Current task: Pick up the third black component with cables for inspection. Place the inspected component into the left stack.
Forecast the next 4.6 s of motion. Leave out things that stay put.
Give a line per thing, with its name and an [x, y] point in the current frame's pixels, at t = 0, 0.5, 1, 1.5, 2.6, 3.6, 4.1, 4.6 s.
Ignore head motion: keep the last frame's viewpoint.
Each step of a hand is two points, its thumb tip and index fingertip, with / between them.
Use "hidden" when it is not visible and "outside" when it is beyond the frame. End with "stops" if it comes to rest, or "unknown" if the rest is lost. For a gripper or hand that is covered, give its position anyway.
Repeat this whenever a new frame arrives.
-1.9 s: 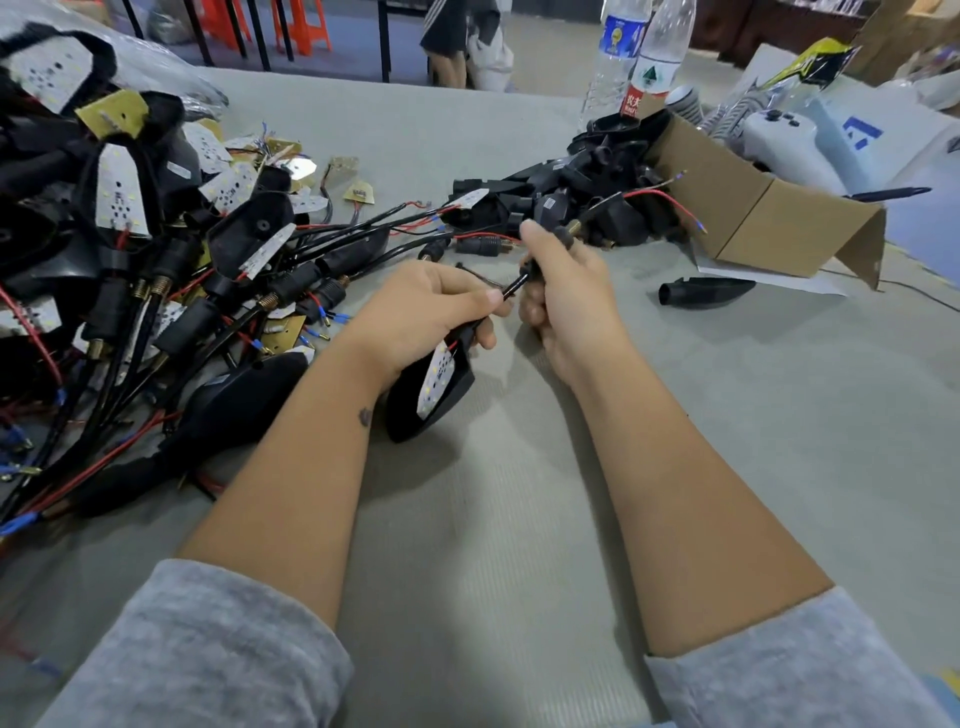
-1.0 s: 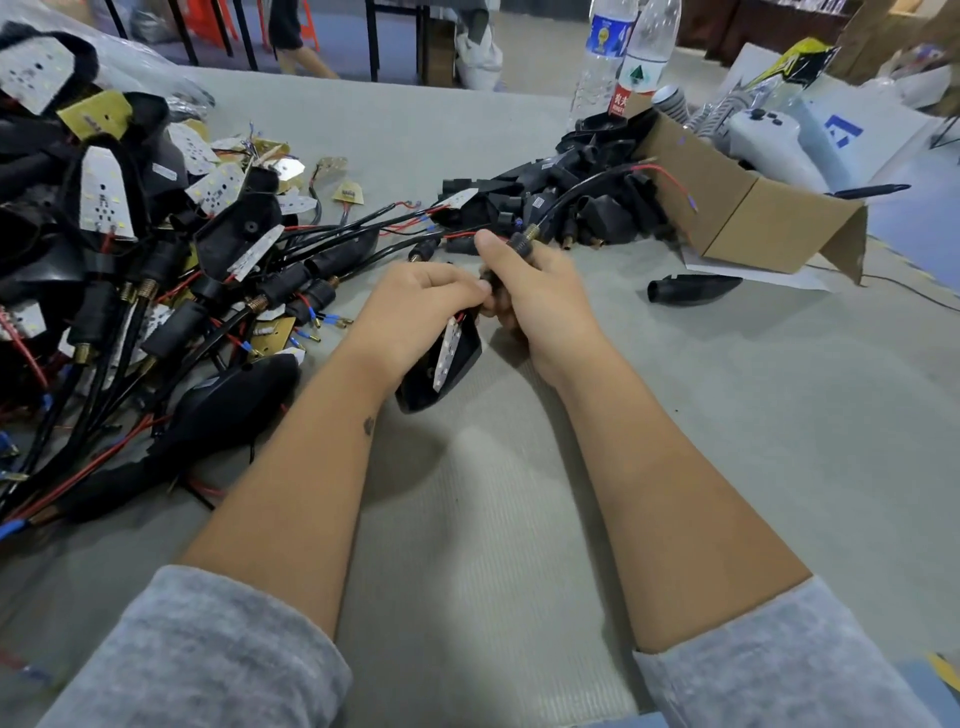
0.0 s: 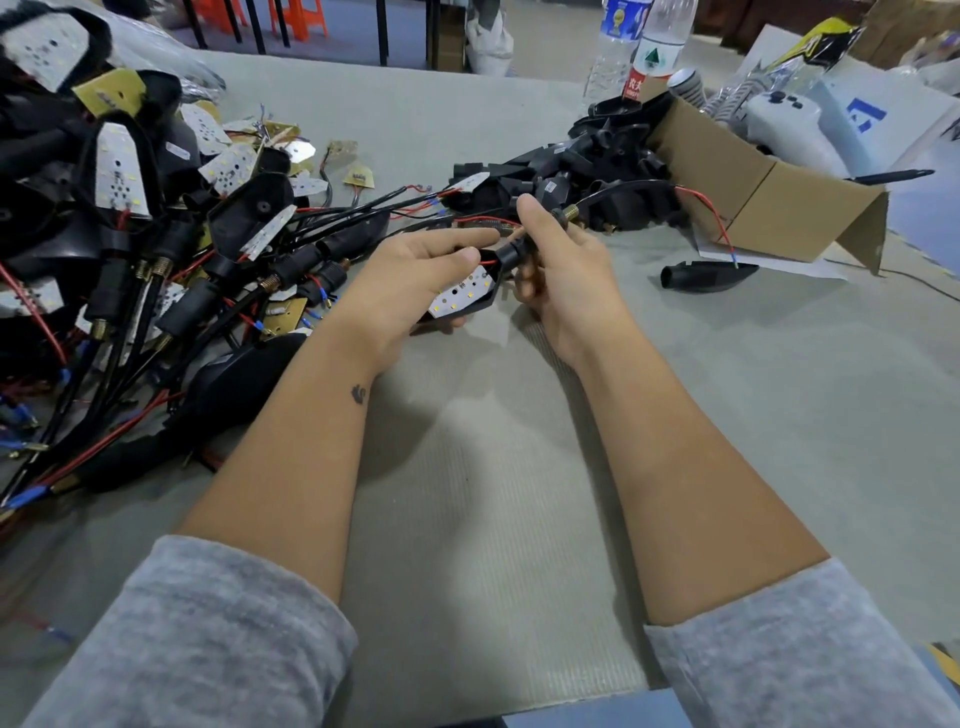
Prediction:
black turn signal with white LED board, stem and wires: [463, 291] [444, 280] [432, 226] [379, 202] hidden hidden hidden hidden
LED board with black cable and red wire: [468, 183] [468, 183] [468, 183] [468, 183] [468, 183] [468, 183] [544, 192] [630, 202]
left hand: [476, 252]/[500, 235] [452, 245]/[471, 242] [400, 214]/[402, 216] [388, 230]/[361, 198] outside [427, 262]/[449, 239] [416, 273]/[434, 283] [405, 239]/[419, 233]
right hand: [517, 200]/[519, 234] [563, 209]/[553, 219] [567, 221]/[564, 228] [506, 242]/[499, 238] outside [447, 217]/[424, 180] [425, 196]/[420, 206] [582, 201]/[563, 202]

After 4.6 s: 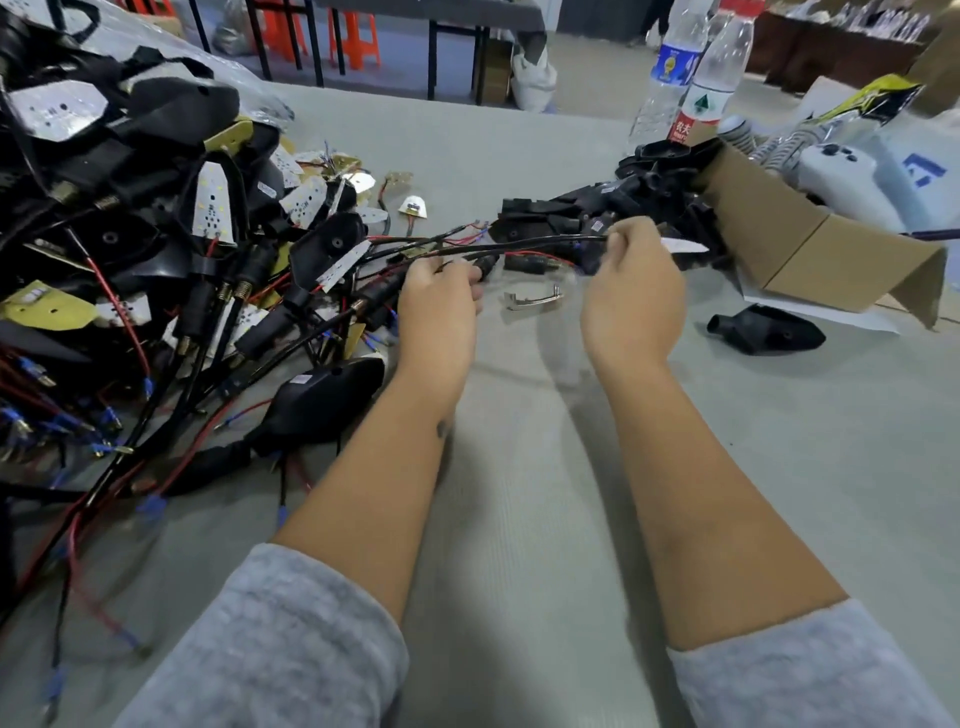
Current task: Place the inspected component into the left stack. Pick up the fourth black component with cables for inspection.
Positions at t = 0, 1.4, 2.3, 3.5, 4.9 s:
black plastic lamp housing: [768, 330] [770, 322] [528, 326] stops
LED board with black cable and red wire: [678, 245] [695, 287] [662, 273] [694, 272] [758, 333]
left hand: [458, 270]/[472, 265] [457, 245]/[460, 222] [492, 274]/[404, 222] [486, 258]/[477, 250] [505, 265]/[518, 256]
right hand: [631, 243]/[612, 242] [639, 307]/[651, 289] [637, 269]/[689, 276] [566, 260]/[548, 230] [611, 237]/[593, 242]

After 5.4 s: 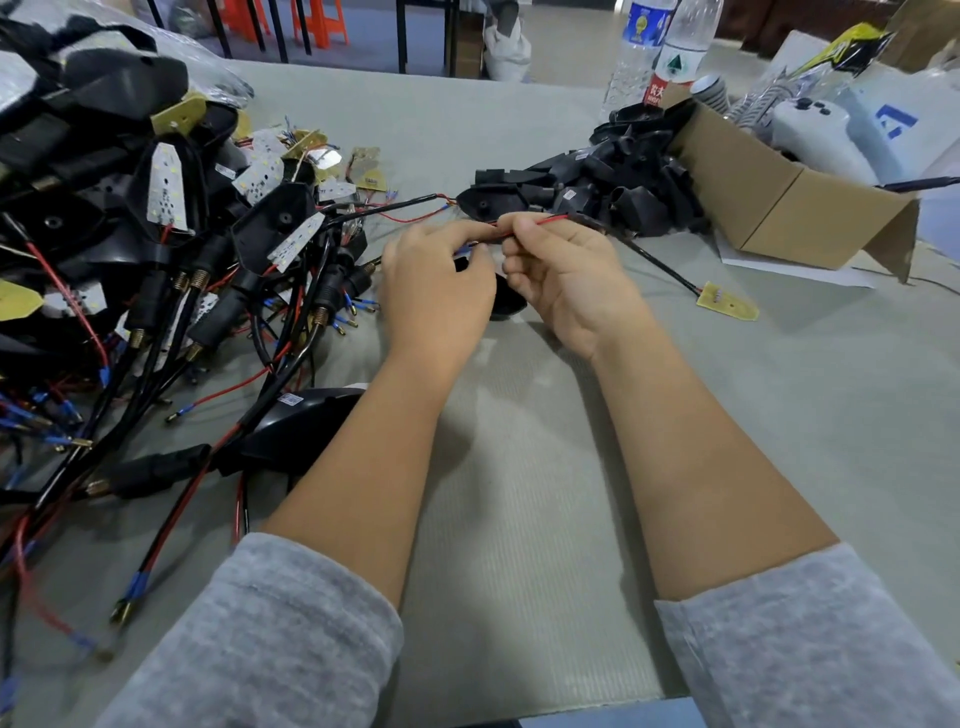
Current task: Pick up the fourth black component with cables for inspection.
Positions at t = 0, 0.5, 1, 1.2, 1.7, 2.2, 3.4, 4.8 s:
black plastic lamp housing: [506, 297] [493, 285] [470, 229] [469, 228] [480, 214] [491, 208] [488, 219] [498, 246]
LED board with black cable and red wire: [726, 302] [729, 300] [736, 302] [736, 302] [735, 301] [735, 300] [735, 303] [681, 294]
left hand: [476, 241]/[497, 221] [447, 273]/[457, 239] [452, 227]/[469, 221] [453, 250]/[474, 221] [454, 229]/[455, 224] [460, 231]/[457, 202] [463, 228]/[470, 202] [371, 210]/[405, 211]
right hand: [516, 226]/[501, 228] [527, 214]/[521, 212] [515, 226]/[511, 222] [511, 233]/[508, 231] [512, 230]/[508, 229] [519, 220]/[520, 218] [516, 231]/[507, 218] [497, 256]/[520, 235]

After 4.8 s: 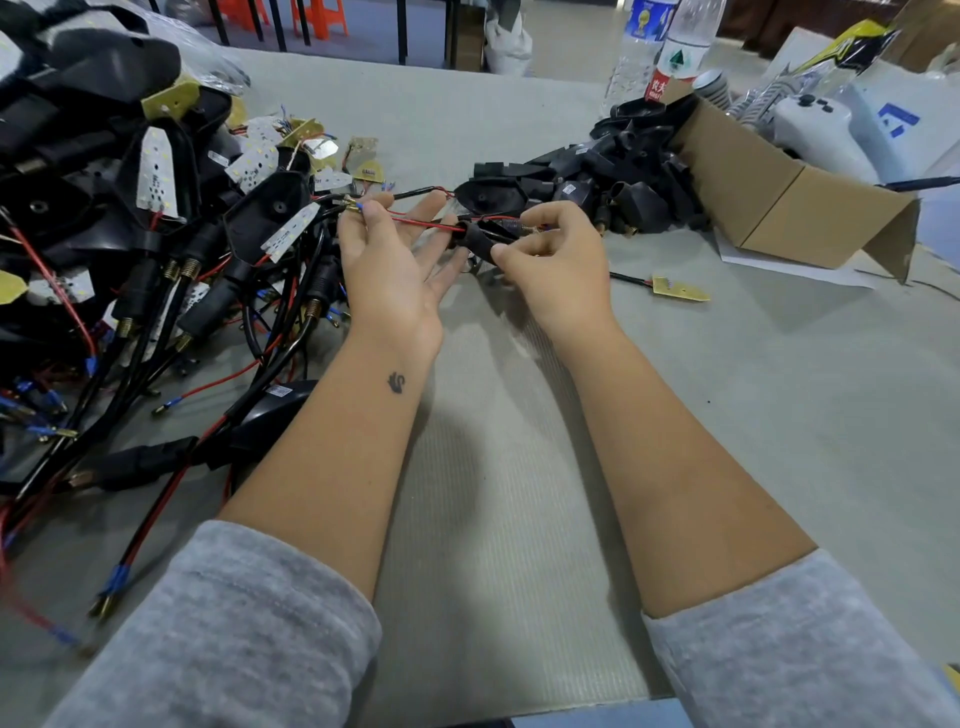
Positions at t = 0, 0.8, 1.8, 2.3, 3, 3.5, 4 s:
black plastic lamp housing: [495, 237] [498, 244] [489, 253] [462, 245] [456, 232] [485, 243] [484, 248]
LED board with black cable and red wire: [679, 290] [654, 295] [365, 230] [496, 251] [488, 235] [496, 238] [492, 247]
left hand: [367, 200]/[401, 201] [466, 229]/[478, 206] [461, 240]/[472, 223] [413, 229]/[423, 210] [395, 222]/[406, 203] [438, 228]/[450, 207] [421, 221]/[434, 202]
right hand: [495, 249]/[518, 228] [516, 242]/[494, 224] [513, 247]/[499, 233] [531, 262]/[507, 241] [518, 230]/[503, 230] [515, 228]/[526, 224] [479, 255]/[486, 243]

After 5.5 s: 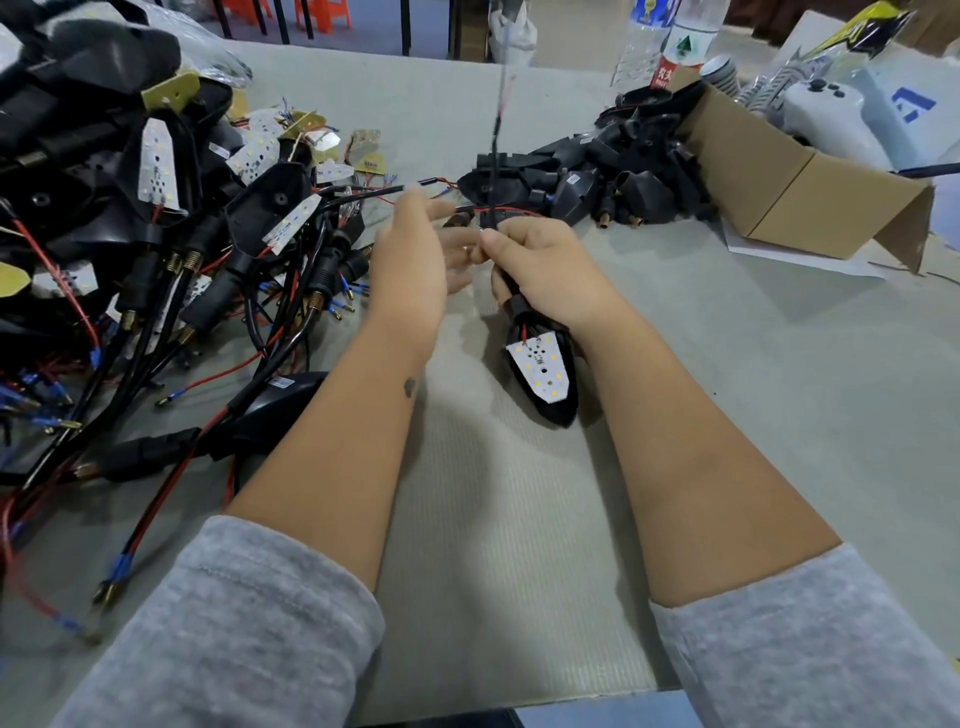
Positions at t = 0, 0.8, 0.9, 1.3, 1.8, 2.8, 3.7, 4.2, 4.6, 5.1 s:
black plastic lamp housing: [540, 368] [575, 386] [578, 390] [529, 399] [536, 445] [540, 478] [544, 502] [544, 503] [548, 507] [549, 513]
LED board with black cable and red wire: [538, 366] [596, 403] [600, 406] [549, 412] [552, 462] [555, 496] [559, 527] [557, 529] [561, 531] [559, 537]
black rubber stem with threaded end: [459, 219] [459, 219] [459, 219] [459, 219] [458, 247] [555, 207] [522, 219] [550, 207] [552, 215] [484, 232]
left hand: [410, 193]/[461, 214] [369, 184]/[399, 179] [373, 186]/[401, 181] [382, 201]/[412, 202] [416, 231]/[437, 216] [446, 244]/[475, 236] [493, 243]/[500, 241] [485, 228]/[494, 227] [494, 236]/[507, 240] [438, 197]/[455, 209]
right hand: [489, 235]/[485, 268] [469, 294]/[470, 302] [478, 289]/[481, 302] [491, 256]/[477, 257] [439, 245]/[443, 240] [562, 189]/[560, 205] [521, 199]/[525, 210] [566, 186]/[543, 205] [557, 188]/[557, 209] [485, 228]/[481, 219]

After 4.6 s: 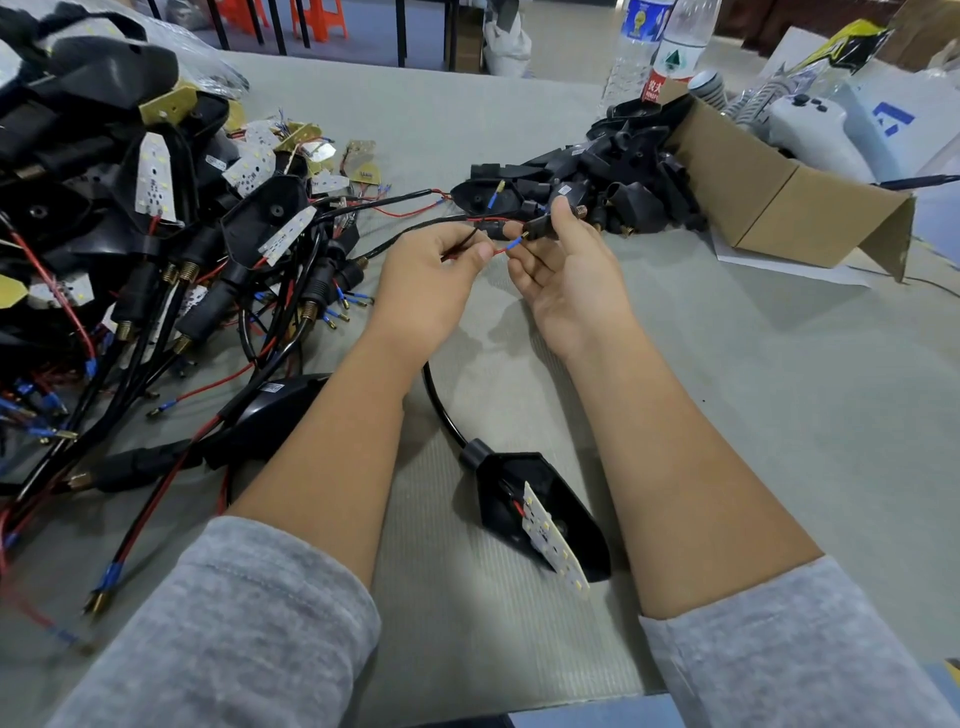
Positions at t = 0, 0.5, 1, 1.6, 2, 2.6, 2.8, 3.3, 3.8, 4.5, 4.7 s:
black plastic lamp housing: [540, 513] [541, 520] [542, 532] [547, 546] [550, 558] [560, 562] [561, 562] [560, 561] [564, 559] [565, 545] [564, 544]
LED board with black cable and red wire: [554, 537] [551, 544] [537, 552] [520, 559] [525, 562] [539, 555] [541, 553] [540, 554] [541, 553] [542, 532] [542, 531]
black rubber stem with threaded end: [543, 227] [475, 243] [482, 237] [506, 247] [526, 245] [526, 240] [525, 240] [517, 239] [502, 237] stops
left hand: [486, 246]/[499, 250] [431, 208]/[447, 220] [443, 214]/[470, 218] [398, 209]/[400, 177] [444, 221]/[447, 211] [474, 249]/[485, 252] [474, 238]/[483, 245] [475, 245]/[487, 254] [469, 240]/[482, 248] [447, 233]/[447, 223] [453, 230]/[452, 222]
right hand: [548, 199]/[548, 220] [477, 239]/[473, 230] [513, 210]/[468, 220] [544, 215]/[509, 229] [563, 224]/[530, 229] [566, 220]/[532, 225] [565, 220]/[531, 225] [557, 215]/[526, 222] [531, 208]/[508, 219] [510, 223]/[514, 220] [510, 222]/[513, 220]

